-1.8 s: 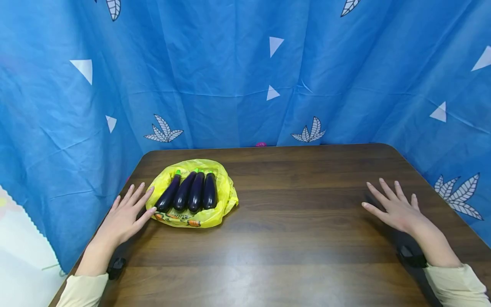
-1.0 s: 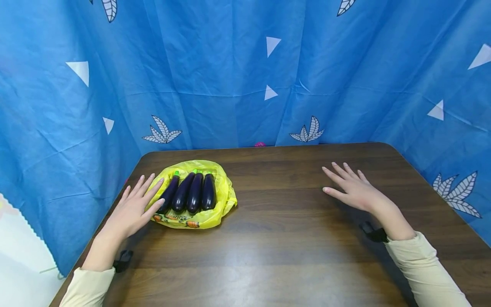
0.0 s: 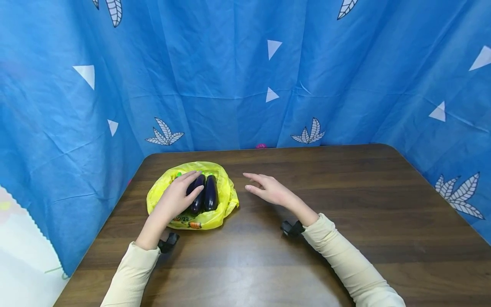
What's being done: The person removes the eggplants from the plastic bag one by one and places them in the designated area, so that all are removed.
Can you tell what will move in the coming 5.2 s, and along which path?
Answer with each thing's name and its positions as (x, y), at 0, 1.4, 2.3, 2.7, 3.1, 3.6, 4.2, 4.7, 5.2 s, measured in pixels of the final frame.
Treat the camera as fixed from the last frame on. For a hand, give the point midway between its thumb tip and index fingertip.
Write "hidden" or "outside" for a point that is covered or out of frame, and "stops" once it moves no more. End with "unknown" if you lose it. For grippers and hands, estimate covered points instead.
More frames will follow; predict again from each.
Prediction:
left hand: (200, 181) (214, 201) (215, 198) (215, 197) stops
right hand: (244, 182) (225, 199) stops

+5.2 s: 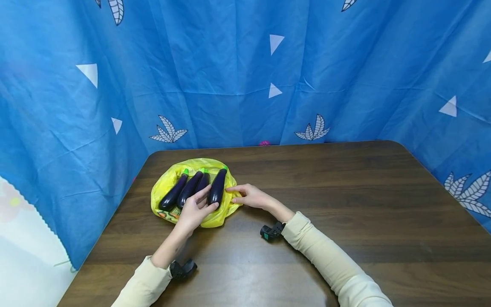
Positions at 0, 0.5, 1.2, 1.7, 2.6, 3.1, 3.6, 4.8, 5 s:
purple eggplant: (217, 188) (217, 191) (210, 227) (205, 242) stops
left hand: (213, 195) (209, 200) (192, 236) (187, 250) (190, 246) (176, 230) (163, 192) (168, 200) (168, 199)

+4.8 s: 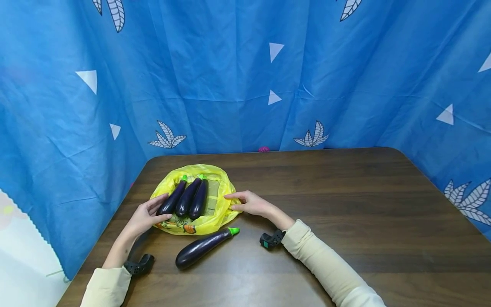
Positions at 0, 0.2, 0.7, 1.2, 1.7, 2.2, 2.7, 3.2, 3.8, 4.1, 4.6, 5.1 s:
purple eggplant: (172, 200) (172, 199) (171, 199) (171, 196) (171, 192) (179, 195) (194, 218) (207, 242) (218, 262) stops
left hand: (166, 206) (166, 206) (163, 203) (162, 203) (162, 198) (165, 203) (179, 228) (193, 251) (206, 272) (207, 271) (207, 270) (199, 272)

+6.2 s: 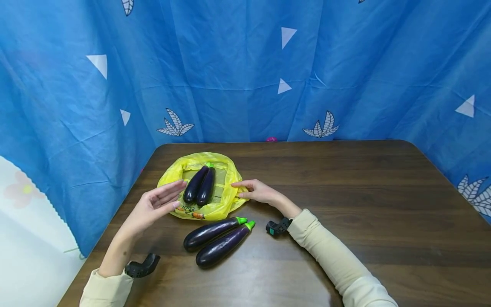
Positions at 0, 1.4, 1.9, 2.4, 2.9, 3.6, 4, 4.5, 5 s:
purple eggplant: (195, 185) (195, 185) (197, 183) (194, 182) (190, 182) (189, 185) (193, 189) (200, 199) (223, 225)
left hand: (178, 194) (191, 186) (191, 187) (185, 186) (179, 184) (178, 189) (181, 194) (186, 204) (208, 231)

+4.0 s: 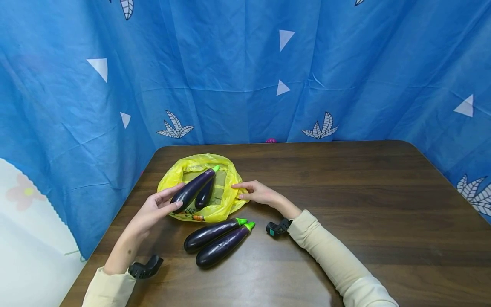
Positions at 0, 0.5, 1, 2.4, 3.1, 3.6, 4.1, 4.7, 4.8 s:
purple eggplant: (193, 190) (199, 200) (222, 226) (230, 252) (236, 260) (238, 260) (236, 257) stops
left hand: (181, 195) (185, 205) (208, 232) (224, 266) (230, 272) (232, 274) (227, 272) (224, 270) (224, 270)

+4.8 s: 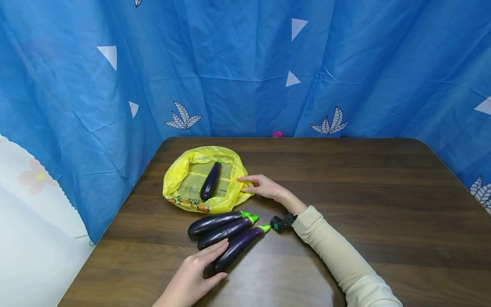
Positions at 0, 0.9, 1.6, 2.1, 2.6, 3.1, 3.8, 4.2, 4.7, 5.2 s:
purple eggplant: (211, 181) (211, 181) (211, 181) (211, 181) (211, 181) (211, 182) (214, 181) (213, 179) (217, 176) (232, 199)
left hand: (228, 262) (229, 262) (224, 235) (208, 184) (204, 173) (208, 176) (212, 178) (209, 177) (212, 177) (224, 204)

